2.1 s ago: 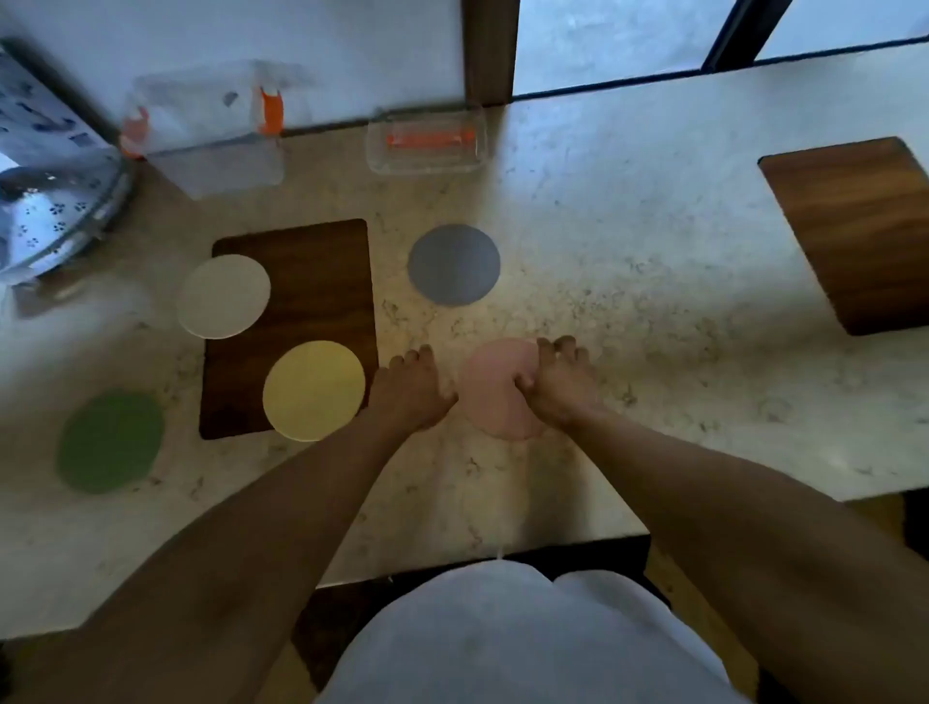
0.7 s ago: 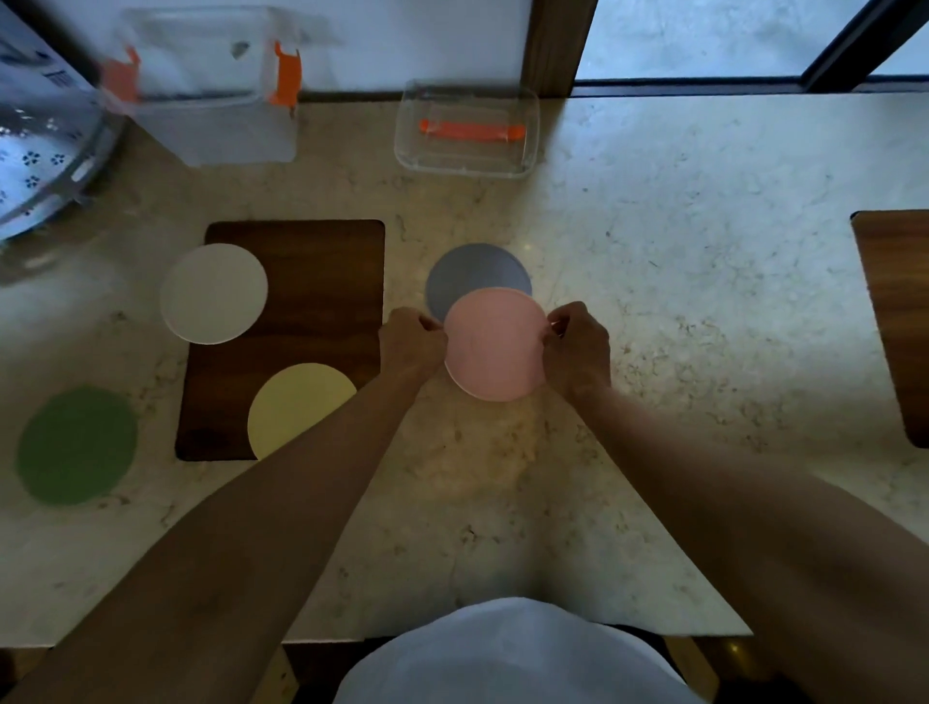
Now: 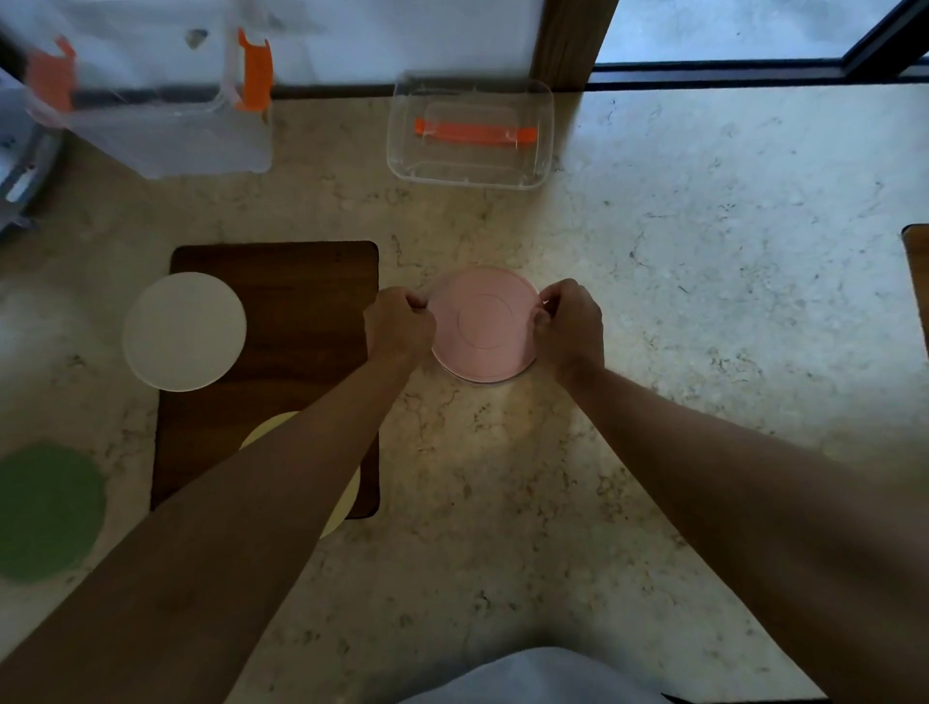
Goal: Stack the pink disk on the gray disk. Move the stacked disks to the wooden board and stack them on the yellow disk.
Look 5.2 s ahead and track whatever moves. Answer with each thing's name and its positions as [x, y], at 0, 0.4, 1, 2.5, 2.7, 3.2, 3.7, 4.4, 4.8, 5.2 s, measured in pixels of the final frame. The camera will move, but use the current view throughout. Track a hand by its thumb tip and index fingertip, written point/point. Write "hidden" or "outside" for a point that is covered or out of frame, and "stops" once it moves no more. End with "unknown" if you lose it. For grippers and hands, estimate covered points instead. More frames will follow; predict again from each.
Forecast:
pink disk: [483, 324] [485, 325] [485, 325] [410, 473] [355, 495] [283, 499] [290, 481] stops
left hand: [419, 314]/[423, 304] [428, 314]/[426, 314] [421, 315]/[426, 326] [350, 474]/[347, 475] [288, 500]/[281, 492] [220, 504]/[206, 502] [223, 482]/[217, 478] [227, 473]/[225, 465] [220, 479]/[222, 484] [226, 476]/[224, 476]
right hand: [544, 312]/[544, 300] [543, 313]/[544, 303] [548, 304]/[543, 313] [470, 439]/[463, 430] [418, 463]/[415, 451] [351, 472]/[357, 460] [352, 455]/[358, 449] [357, 457]/[359, 447] [357, 456]/[359, 452] [354, 460]/[360, 458]

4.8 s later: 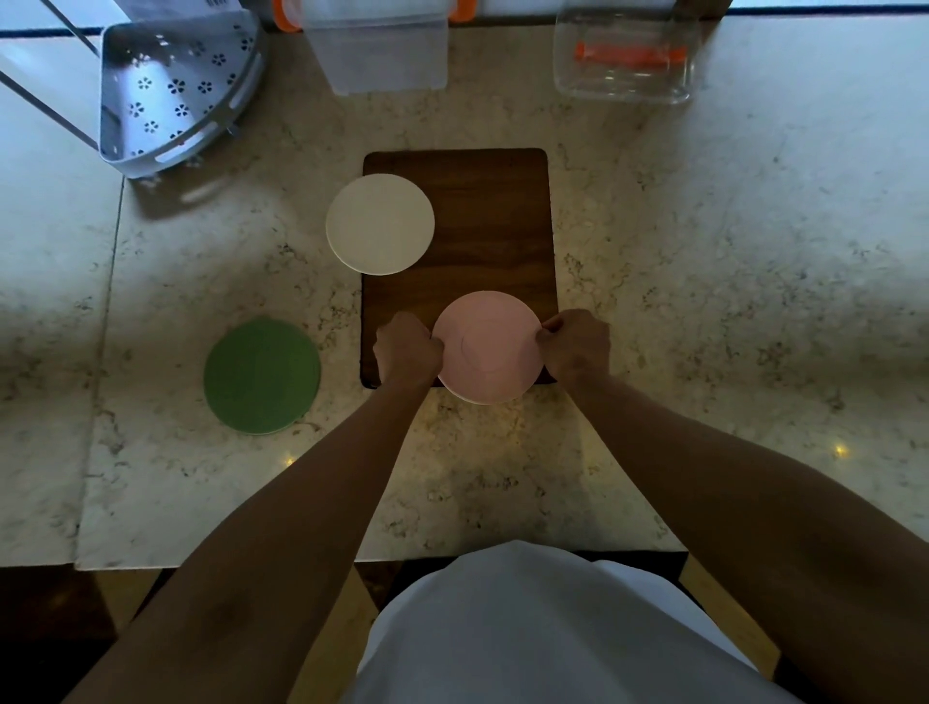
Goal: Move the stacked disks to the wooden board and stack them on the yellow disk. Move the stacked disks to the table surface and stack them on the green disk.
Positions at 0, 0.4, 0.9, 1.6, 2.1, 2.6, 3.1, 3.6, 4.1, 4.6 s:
pink disk: [489, 347] [488, 348] [488, 349] [453, 358] [277, 376] [257, 377] [248, 382] stops
left hand: [429, 343]/[430, 349] [433, 342]/[428, 344] [451, 337]/[436, 341] [395, 356]/[394, 363] [219, 385]/[216, 387] [195, 391]/[183, 385] [192, 395]/[196, 388] [188, 388]/[193, 395] stops
right hand: [545, 327]/[541, 327] [544, 329]/[543, 332] [531, 327]/[537, 343] [493, 329]/[502, 349] [331, 342]/[340, 357] [306, 343]/[317, 344] [306, 353]/[303, 367] [307, 345]/[310, 345] [312, 345]/[311, 350] [305, 345]/[299, 358]

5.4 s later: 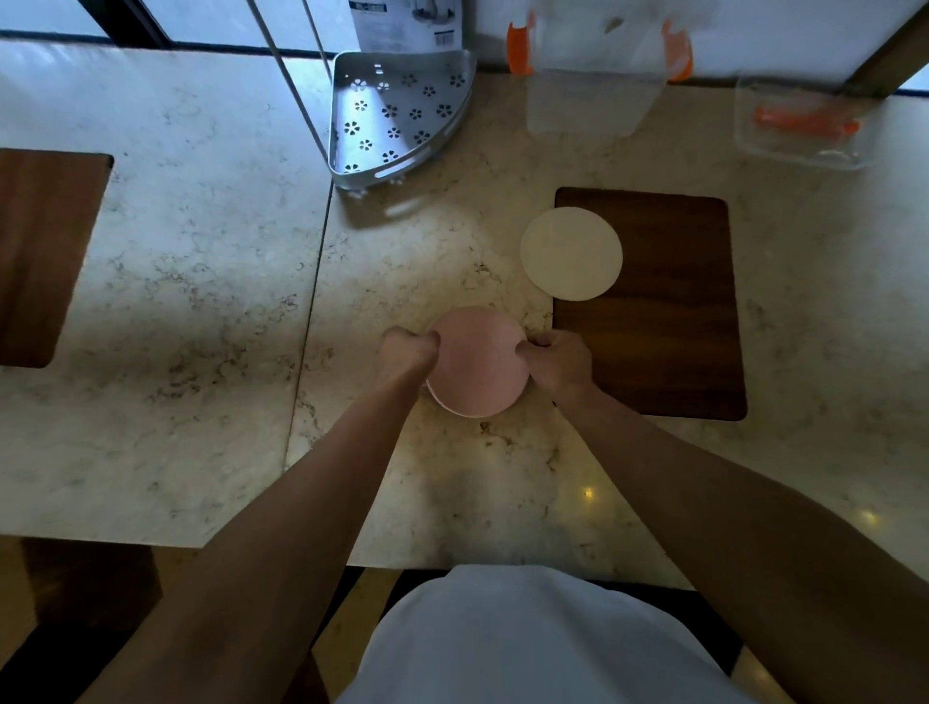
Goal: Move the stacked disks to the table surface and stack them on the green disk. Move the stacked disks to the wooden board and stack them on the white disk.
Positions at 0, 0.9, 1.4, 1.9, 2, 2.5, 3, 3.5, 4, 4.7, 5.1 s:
pink disk: [476, 361] [573, 247] [571, 250] [571, 251] [571, 251] [570, 254] [569, 255] [572, 256] [574, 283] [615, 302] [624, 277]
left hand: [436, 335]/[432, 349] [532, 239]/[533, 231] [529, 241]/[538, 235] [527, 239]/[534, 248] [526, 239]/[530, 246] [530, 240]/[520, 245] [535, 240]/[513, 234] [547, 232]/[526, 237] [551, 257]/[530, 260] [592, 267]/[567, 278] [594, 254]/[571, 257]
right hand: [524, 344]/[524, 358] [621, 232]/[621, 231] [616, 241]/[615, 242] [619, 242]/[617, 244] [617, 243]/[616, 246] [619, 249]/[618, 250] [615, 245]/[614, 255] [613, 245]/[617, 257] [620, 267]/[627, 271] [663, 274]/[663, 278] [676, 251]/[672, 260]

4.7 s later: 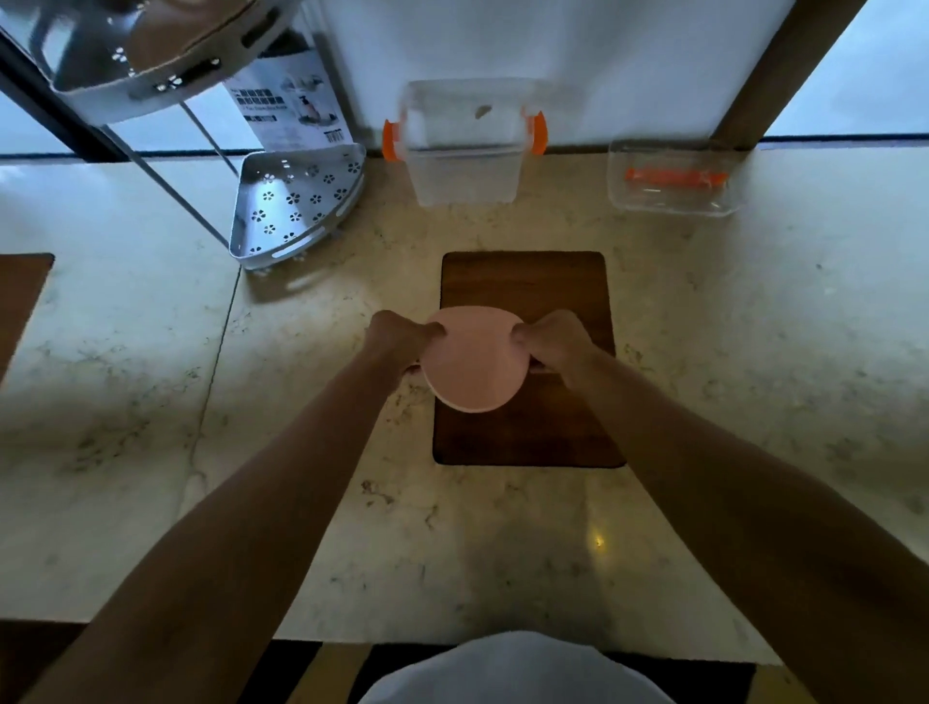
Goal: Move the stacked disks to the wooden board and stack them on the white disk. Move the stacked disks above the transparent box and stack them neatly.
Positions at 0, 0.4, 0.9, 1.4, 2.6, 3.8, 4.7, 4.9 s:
pink disk: [475, 359] [481, 334] [474, 198] [458, 54] [465, 109] stops
left hand: [444, 328]/[424, 339] [446, 317]/[427, 320] [438, 169]/[428, 170] [417, 55]/[414, 47] [429, 113]/[424, 104] [420, 84]/[410, 81] [332, 69]/[307, 21] [268, 57]/[255, 28]
right hand: [516, 330]/[523, 334] [524, 309]/[525, 316] [521, 172]/[522, 189] [503, 44]/[503, 41] [500, 97]/[503, 92] [493, 72]/[503, 65] [422, 52]/outside [374, 36]/outside

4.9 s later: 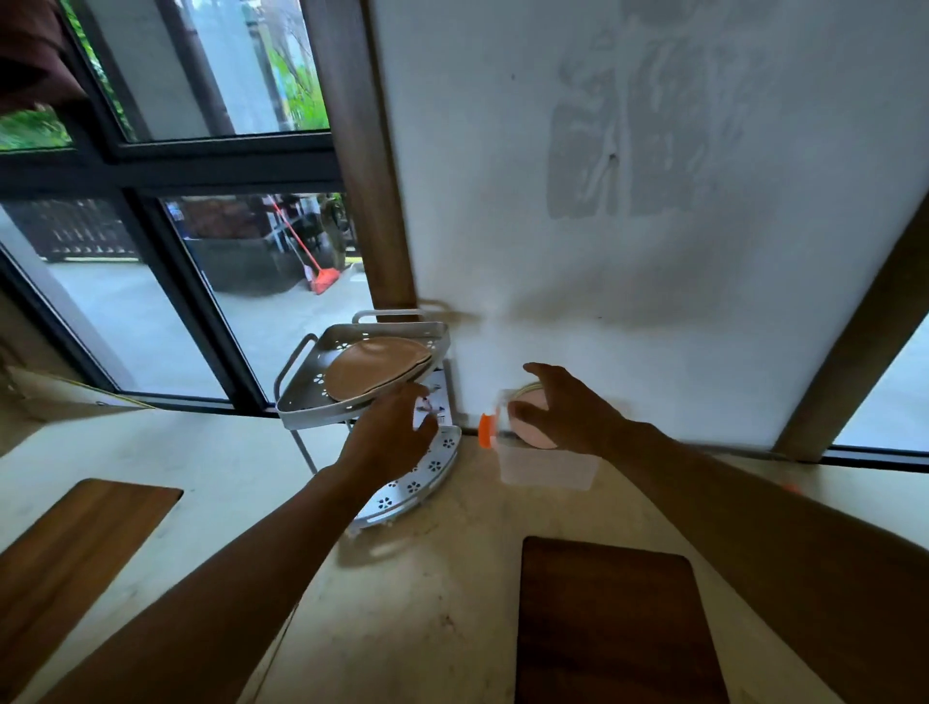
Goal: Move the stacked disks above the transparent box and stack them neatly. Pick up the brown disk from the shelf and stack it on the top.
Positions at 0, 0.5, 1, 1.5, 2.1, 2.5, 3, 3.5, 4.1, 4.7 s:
brown disk with hanging tab: [374, 367] [374, 367] [377, 365] [379, 367] [454, 362] [533, 395] [572, 422] [568, 429] [549, 400] [545, 418]
left hand: [432, 412]/[426, 392] [372, 396]/[374, 370] [392, 374]/[405, 371] [385, 354]/[399, 355] [450, 340]/[460, 334] [503, 342]/[495, 321] [516, 385]/[519, 391] [530, 393]/[538, 389] [521, 378]/[521, 372] [522, 393]/[520, 393]
right hand: [507, 404]/[524, 364] [410, 382]/[436, 364] [404, 361]/[406, 379] [393, 346]/[396, 358] [449, 298]/[453, 315] [534, 323]/[542, 333] [601, 346]/[598, 355] [620, 404]/[633, 394] [588, 369]/[589, 370] [577, 395]/[577, 395]

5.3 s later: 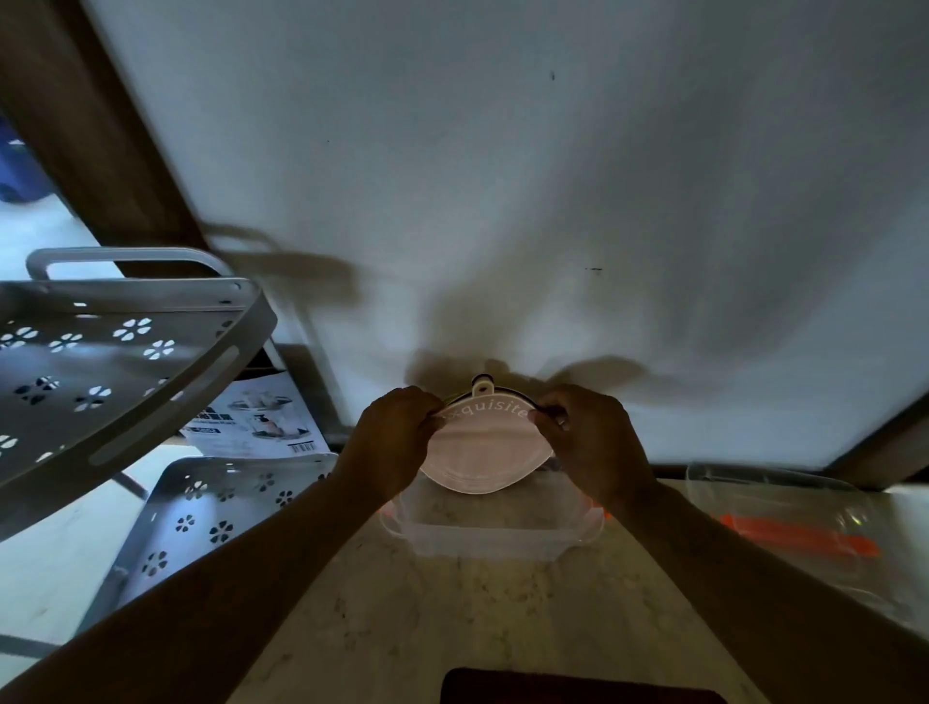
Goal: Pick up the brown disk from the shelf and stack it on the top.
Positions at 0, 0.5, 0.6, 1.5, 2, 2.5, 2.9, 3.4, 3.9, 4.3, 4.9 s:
left hand: [437, 413]/[441, 408] [435, 399]/[441, 393] [436, 401]/[440, 396] [431, 410]/[440, 402] [450, 424]/[444, 391] [443, 422]/[443, 414] [449, 420]/[451, 408] [444, 419]/[445, 407] [452, 422]/[450, 412] [447, 428]/[448, 415] [449, 420]/[449, 411]
right hand: [532, 411]/[534, 407] [538, 415]/[546, 416] [539, 415]/[545, 415] [540, 411]/[545, 411] [531, 422]/[538, 401] [537, 429]/[543, 414] [536, 432]/[544, 422] [530, 431]/[538, 421] stops

